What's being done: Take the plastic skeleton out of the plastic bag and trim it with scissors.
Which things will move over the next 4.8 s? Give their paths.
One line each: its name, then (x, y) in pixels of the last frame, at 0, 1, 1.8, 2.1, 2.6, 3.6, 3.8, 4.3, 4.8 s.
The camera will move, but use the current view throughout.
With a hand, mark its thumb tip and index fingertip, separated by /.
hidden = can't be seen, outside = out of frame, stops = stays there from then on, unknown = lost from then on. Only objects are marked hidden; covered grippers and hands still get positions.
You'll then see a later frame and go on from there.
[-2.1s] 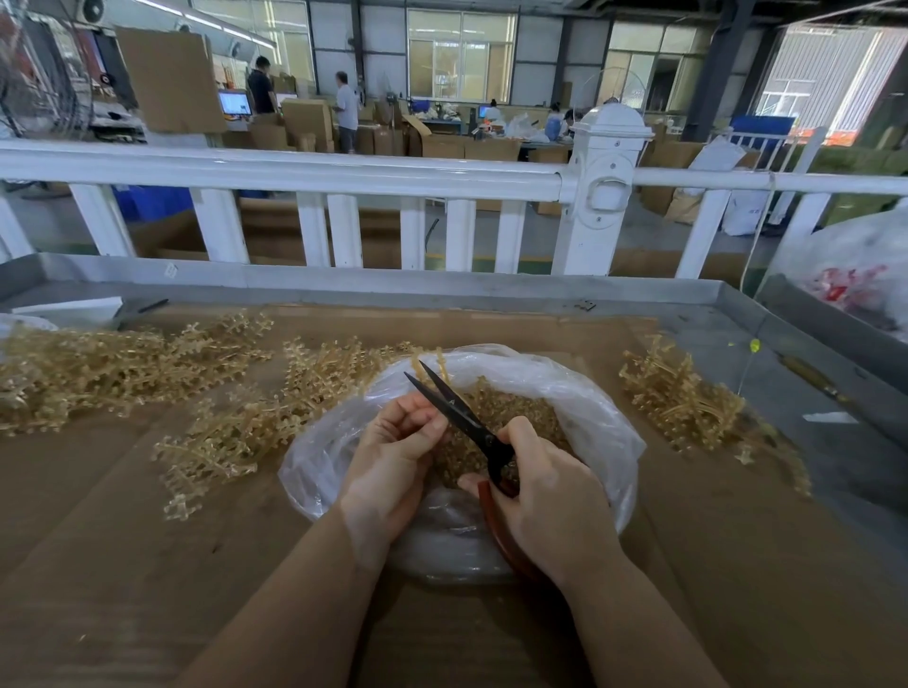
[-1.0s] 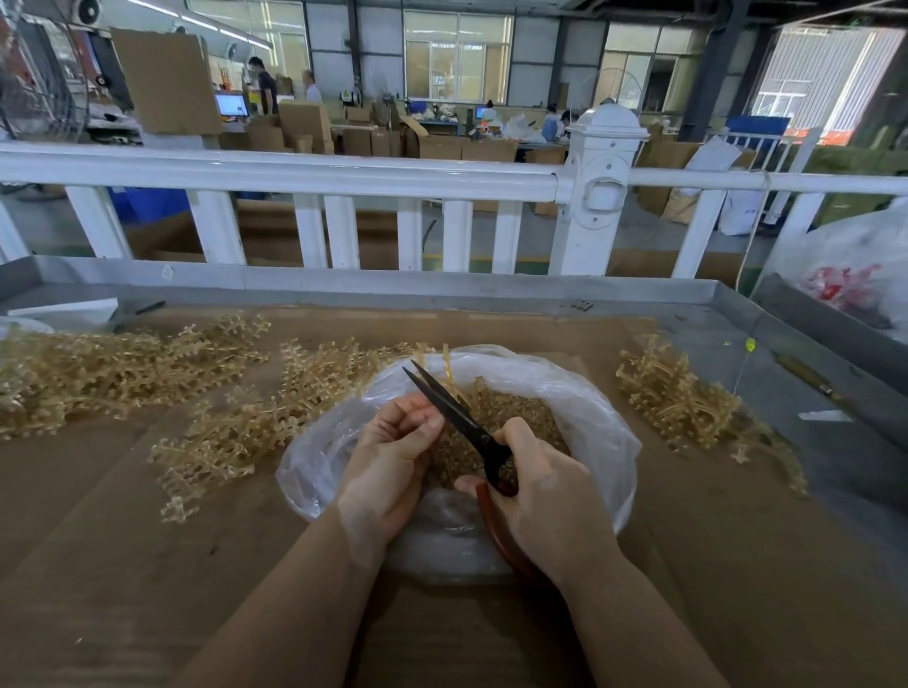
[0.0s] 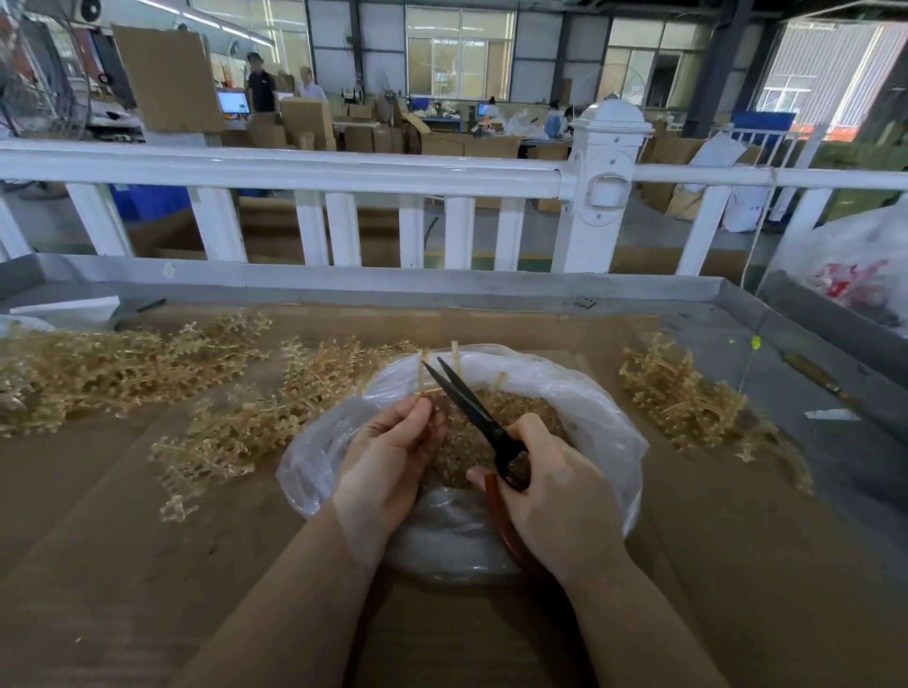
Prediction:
golden plastic branch skeleton: (438, 394) (429, 389) (433, 384) (433, 383) (435, 384) (446, 388) (439, 399) (460, 420) (454, 423)
left hand: (430, 407)/(435, 402) (422, 407)/(430, 401) (427, 405)/(438, 402) (425, 402)/(433, 406) (428, 405)/(428, 404) (434, 412)/(439, 416) (427, 409)/(429, 397) (446, 414)/(435, 411) (454, 436)/(437, 403)
right hand: (466, 468)/(505, 444) (457, 481)/(489, 443) (459, 473)/(488, 435) (455, 473)/(487, 437) (455, 477)/(490, 447) (453, 475)/(488, 446) (463, 468)/(498, 443) (463, 475)/(492, 444) (462, 482)/(494, 451)

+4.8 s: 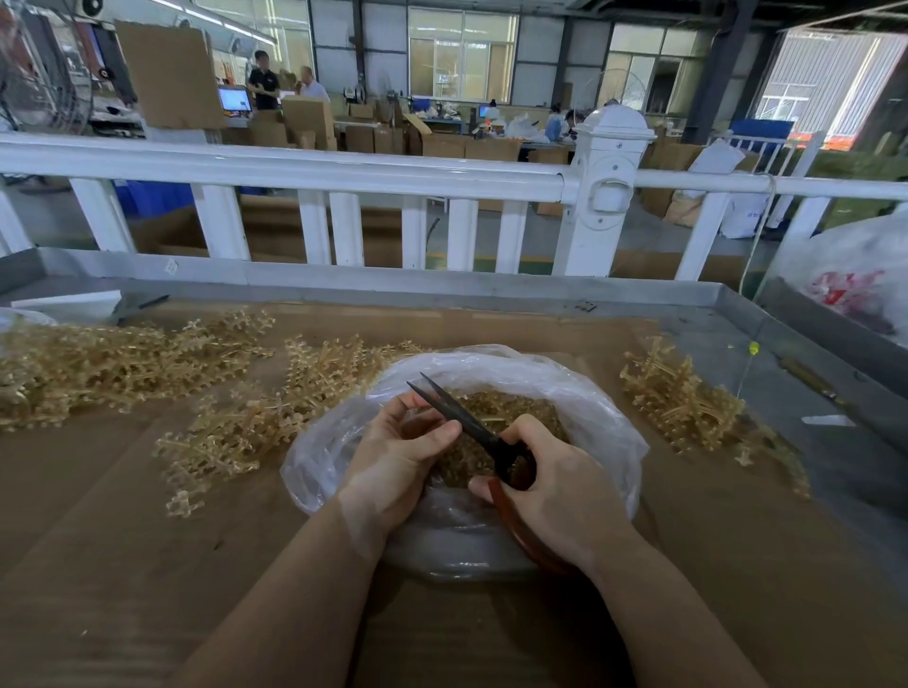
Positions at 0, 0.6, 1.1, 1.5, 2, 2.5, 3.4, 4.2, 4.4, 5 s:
black scissors with red-brown handles: (499, 450) (512, 419) (512, 428) (503, 438) stops
left hand: (457, 436)/(440, 403) (451, 426)/(439, 375) (442, 400)/(442, 398) (432, 398)/(440, 393) (433, 397)/(441, 396) (428, 398)/(436, 391) (446, 406)/(448, 402) (445, 409)/(450, 403) (446, 410)/(453, 403) (422, 396)/(425, 399)
right hand: (464, 481)/(496, 451) (477, 445)/(509, 419) (479, 461)/(510, 431) (471, 467)/(502, 439) (471, 469)/(502, 442) (464, 468)/(499, 443) (459, 463)/(496, 432) (454, 466)/(490, 436) (457, 465)/(492, 433) (464, 470)/(497, 442)

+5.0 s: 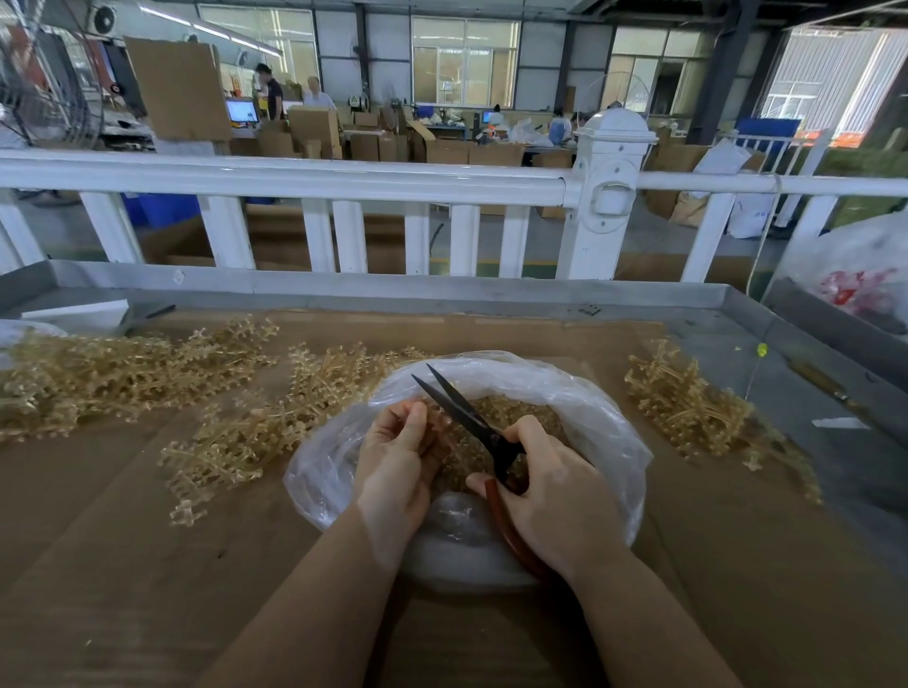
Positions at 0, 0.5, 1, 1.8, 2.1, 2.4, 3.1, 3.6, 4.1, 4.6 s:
golden plastic branch skeleton: (443, 426) (437, 421) (447, 415) (450, 411) (455, 407) (456, 406) (454, 409) (454, 408) (452, 416) (444, 426)
left hand: (423, 403)/(426, 406) (411, 404)/(418, 401) (440, 421)/(439, 390) (433, 422)/(422, 395) (441, 426)/(430, 408) (442, 424)/(436, 402) (441, 424)/(432, 404) (443, 424)/(441, 403) (434, 428)/(425, 426) (435, 421)/(437, 397)

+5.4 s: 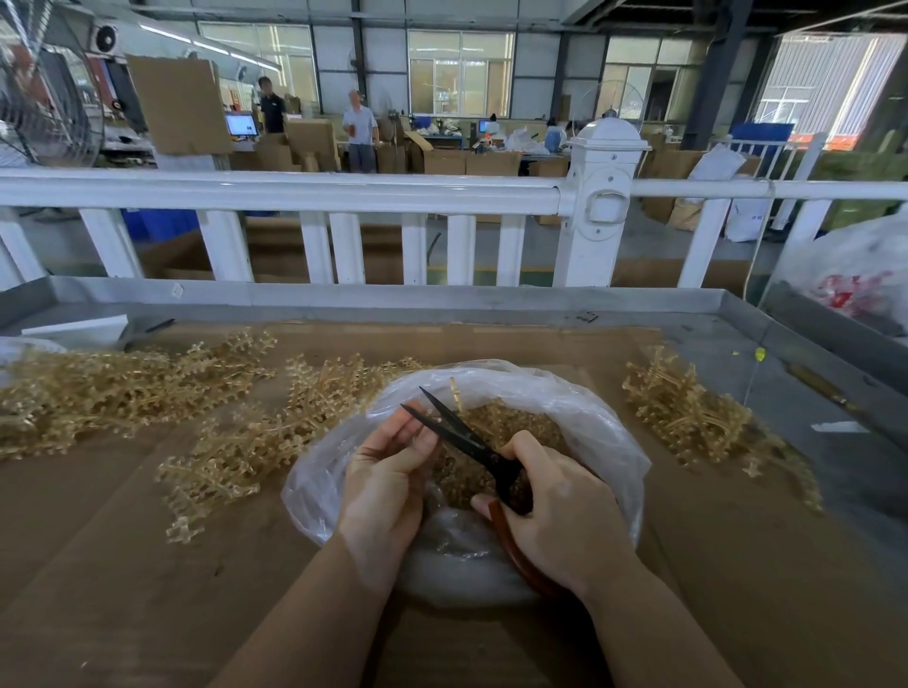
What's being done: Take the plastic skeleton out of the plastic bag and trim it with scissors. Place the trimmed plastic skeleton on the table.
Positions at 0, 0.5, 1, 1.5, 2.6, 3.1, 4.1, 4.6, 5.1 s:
black scissors with red-brown handles: (498, 465) (496, 467) (492, 465) (491, 464) (520, 449) (519, 450) (515, 442) (520, 447) (523, 446)
golden plastic branch skeleton: (450, 421) (448, 418) (454, 412) (456, 412) (443, 387) (474, 343) (562, 383) stops
left hand: (433, 441)/(422, 406) (430, 439)/(423, 403) (432, 434)/(432, 400) (435, 434)/(431, 400) (414, 387)/(415, 374) (451, 329)/(456, 314) (559, 372)/(567, 366) (426, 367)/(436, 364) (328, 384)/(329, 365)
right hand: (471, 499)/(497, 463) (466, 498)/(493, 464) (459, 491)/(486, 462) (456, 485)/(483, 452) (492, 461)/(525, 427) (493, 465)/(524, 431) (518, 479)/(538, 438) (494, 457)/(526, 427) (493, 465)/(524, 438)

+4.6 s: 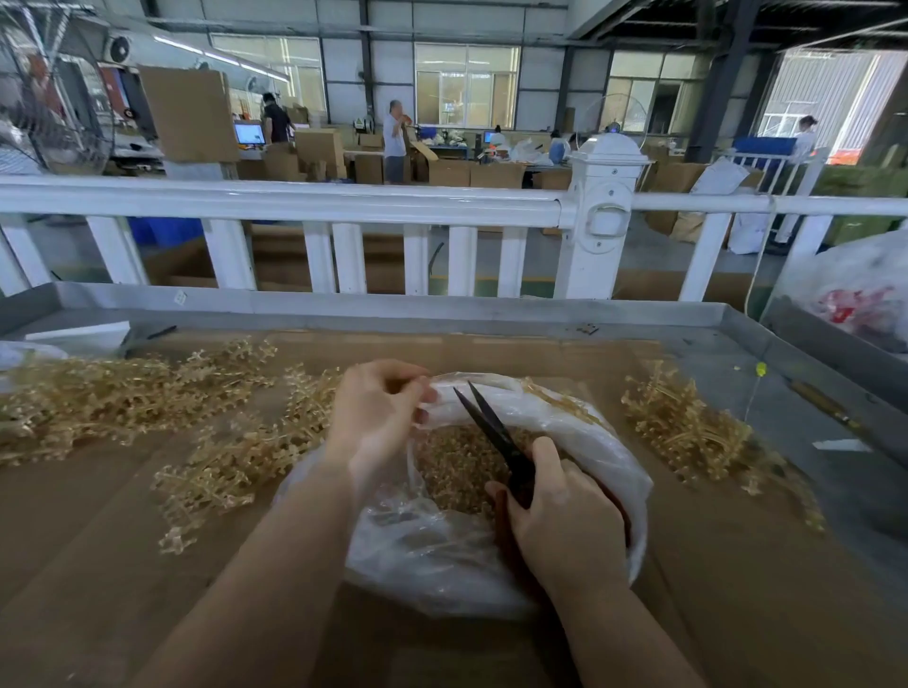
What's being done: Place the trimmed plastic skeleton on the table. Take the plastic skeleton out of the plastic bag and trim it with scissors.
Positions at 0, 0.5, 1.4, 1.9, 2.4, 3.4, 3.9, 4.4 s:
black scissors with red-brown handles: (516, 461) (520, 460) (521, 461) (523, 457) (505, 461) (494, 475) stops
golden plastic branch skeleton: hidden (333, 385) (364, 378) (389, 406) (382, 416) (369, 429) (375, 426) (377, 426)
left hand: (423, 379)/(433, 376) (325, 394)/(327, 375) (391, 391)/(367, 378) (444, 424)/(434, 414) (443, 437)/(408, 409) (420, 432)/(411, 418) (435, 444)/(418, 410) (437, 447)/(415, 426)
right hand: (490, 470)/(523, 441) (489, 479)/(521, 452) (489, 480)/(521, 450) (486, 483)/(525, 459) (470, 493)/(506, 466) (460, 509)/(490, 468) stops

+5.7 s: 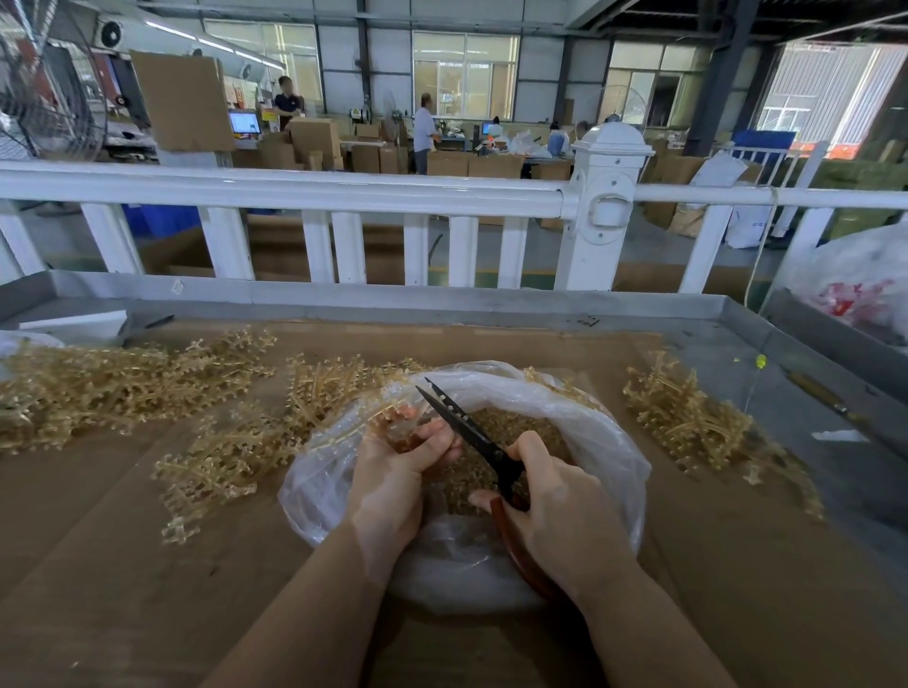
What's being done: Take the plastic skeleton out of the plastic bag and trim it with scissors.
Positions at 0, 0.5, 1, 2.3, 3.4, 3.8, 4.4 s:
left hand: (450, 438)/(427, 413) (436, 430)/(426, 417) (447, 434)/(441, 421) (436, 428)/(425, 420) (443, 427)/(439, 418) (437, 428)/(428, 422) (431, 413)/(431, 411)

